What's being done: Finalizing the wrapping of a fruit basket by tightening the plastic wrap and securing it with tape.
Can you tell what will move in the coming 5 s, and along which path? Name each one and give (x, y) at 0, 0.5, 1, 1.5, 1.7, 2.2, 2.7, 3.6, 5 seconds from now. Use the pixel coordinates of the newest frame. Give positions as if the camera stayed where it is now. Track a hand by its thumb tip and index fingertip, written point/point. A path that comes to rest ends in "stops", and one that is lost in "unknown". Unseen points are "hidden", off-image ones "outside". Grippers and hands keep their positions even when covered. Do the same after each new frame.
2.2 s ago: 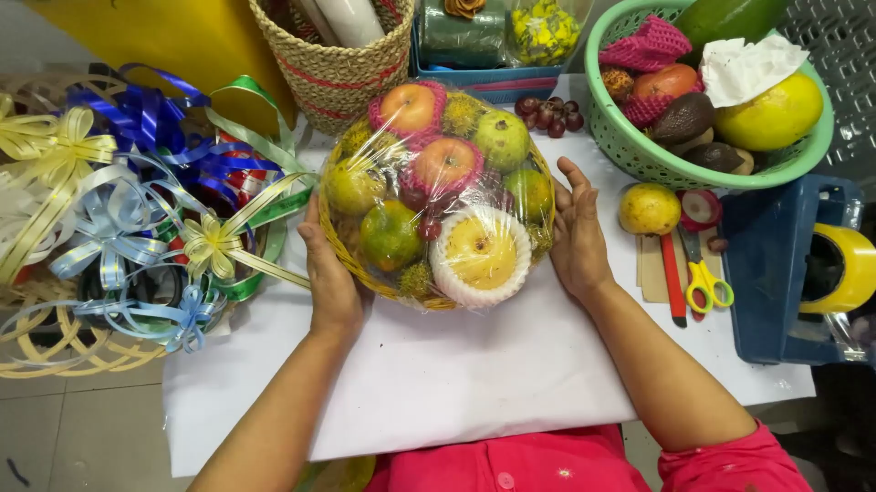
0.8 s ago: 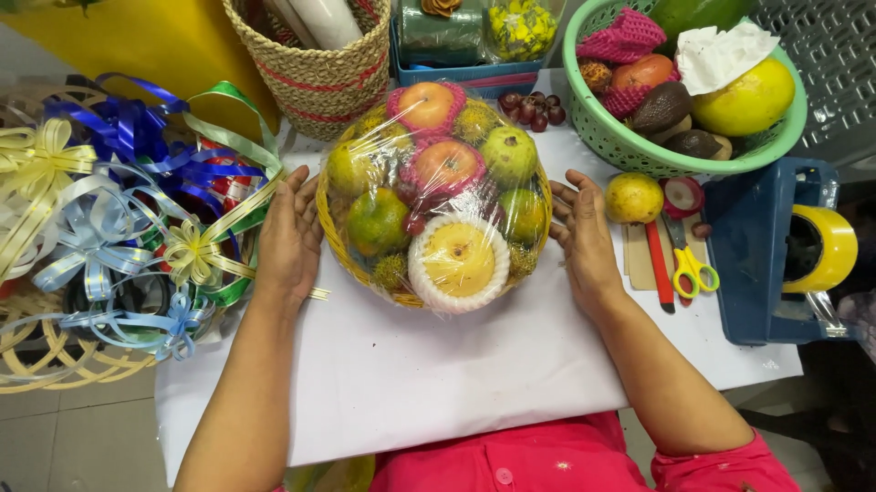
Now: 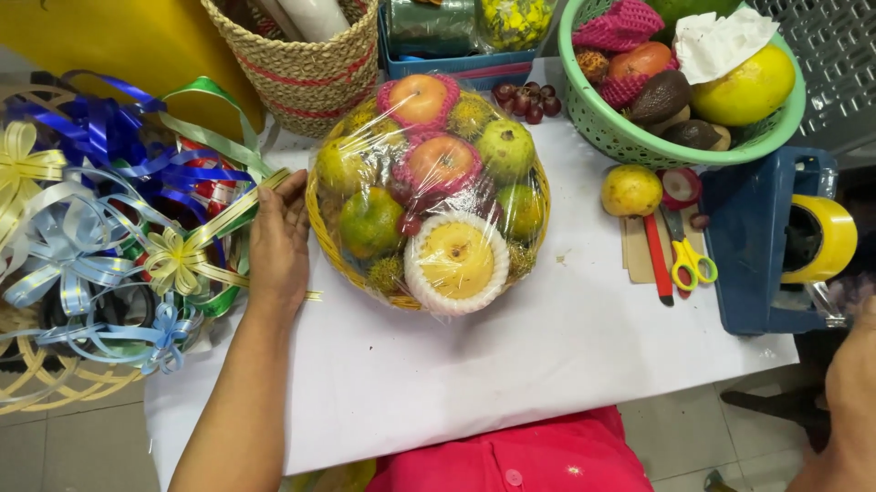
strip of clear tape: hidden (817, 291) (826, 307) (835, 322) (831, 318) (830, 313) (830, 311) (827, 308) (800, 325)
right hand: (867, 297)/(850, 328) (836, 289)/(817, 302) unknown

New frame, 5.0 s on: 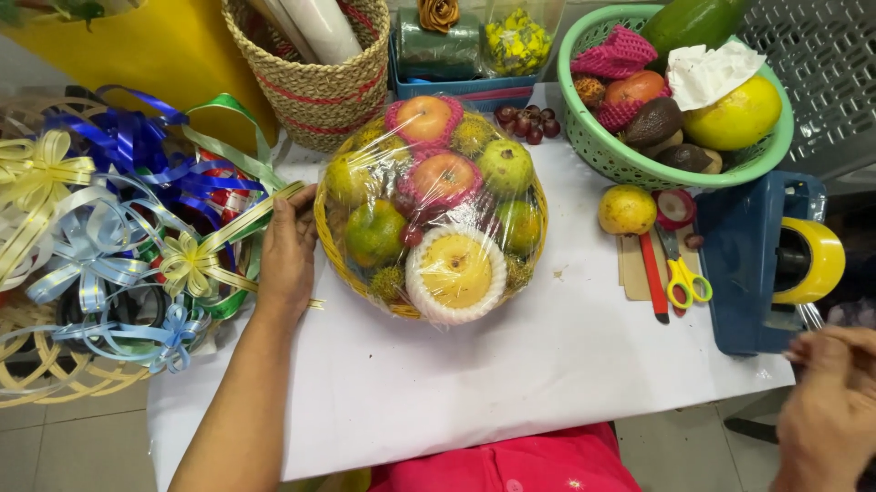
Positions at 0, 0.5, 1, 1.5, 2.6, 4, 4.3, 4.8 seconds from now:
strip of clear tape: (797, 347) (566, 220) (555, 215) (552, 222) (550, 222) (549, 223) hidden hidden
right hand: (832, 337)/(813, 335) (574, 228)/(574, 198) (559, 220)/(563, 205) (550, 223)/(558, 210) (543, 220)/(540, 217) (563, 235)/(569, 195) (565, 232)/(570, 192) (593, 193)/(567, 162)

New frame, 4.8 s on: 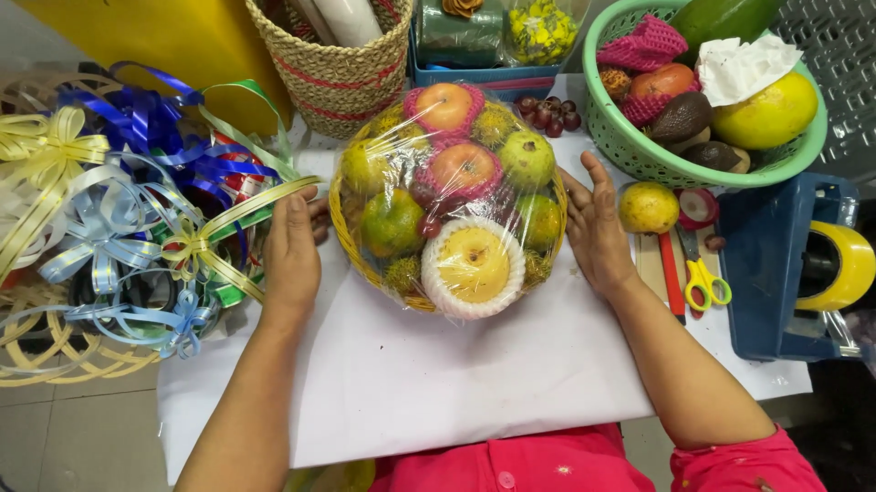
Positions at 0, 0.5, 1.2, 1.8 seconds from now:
left hand: (289, 197)/(315, 188) (298, 201)/(319, 180) (269, 184)/(303, 172) (271, 187)/(311, 166)
right hand: (611, 189)/(584, 156) (633, 195)/(582, 157) (628, 207)/(574, 185) (621, 213)/(568, 184)

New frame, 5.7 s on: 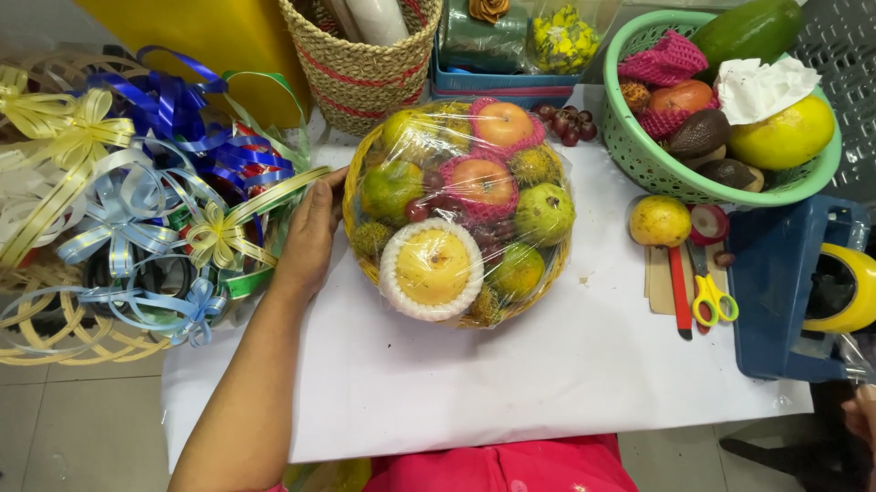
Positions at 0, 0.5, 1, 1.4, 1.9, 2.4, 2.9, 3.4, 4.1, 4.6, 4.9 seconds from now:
strip of clear tape: (857, 374) (849, 368) (852, 367) (850, 368) (844, 372) (582, 252) (569, 246) (564, 249) stops
right hand: (855, 388)/(840, 415) (846, 377)/(841, 386) (854, 378)/(850, 386) (848, 380)/(847, 389) (821, 351)/(821, 339) (590, 269)/(592, 231) (572, 261)/(574, 236) (563, 260)/(569, 239) (556, 258)/(562, 250) (556, 265)/(552, 261) (567, 253)/(560, 243)

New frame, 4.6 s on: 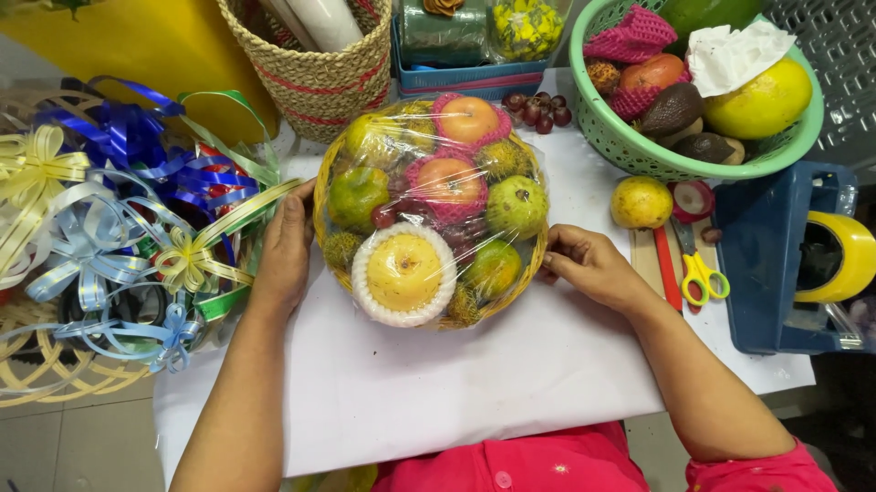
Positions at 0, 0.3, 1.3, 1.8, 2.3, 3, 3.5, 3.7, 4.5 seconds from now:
left hand: (289, 196)/(319, 174) (290, 196)/(320, 174) (290, 196)/(320, 175) (290, 197)/(322, 175) (286, 193)/(304, 170) (274, 198)/(299, 199) (257, 195)/(290, 181) (255, 195)/(290, 177) (263, 187)/(297, 180)
right hand: (539, 257)/(534, 254) (549, 245)/(542, 235) (554, 232)/(544, 243) (543, 252)/(527, 259) (570, 211)/(556, 205) (587, 157)/(552, 130) (607, 189)/(563, 161) (606, 191)/(562, 166) (612, 186)/(568, 171)

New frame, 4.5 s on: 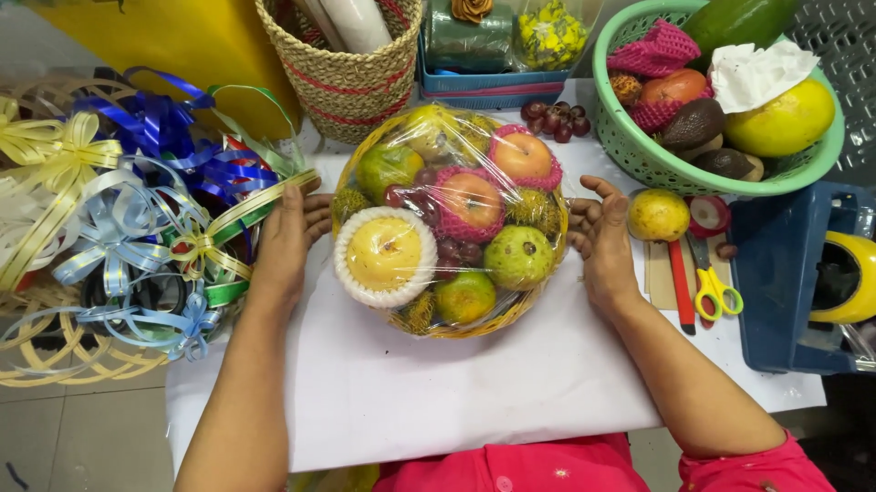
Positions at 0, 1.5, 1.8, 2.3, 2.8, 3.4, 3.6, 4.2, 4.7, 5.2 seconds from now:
strip of clear tape: hidden hidden (849, 331) (861, 346) (872, 359) (862, 361) (864, 362) (786, 346) (554, 284) (544, 287)
right hand: (631, 199)/(586, 182) outside/(858, 346) (861, 334)/(839, 342) unknown

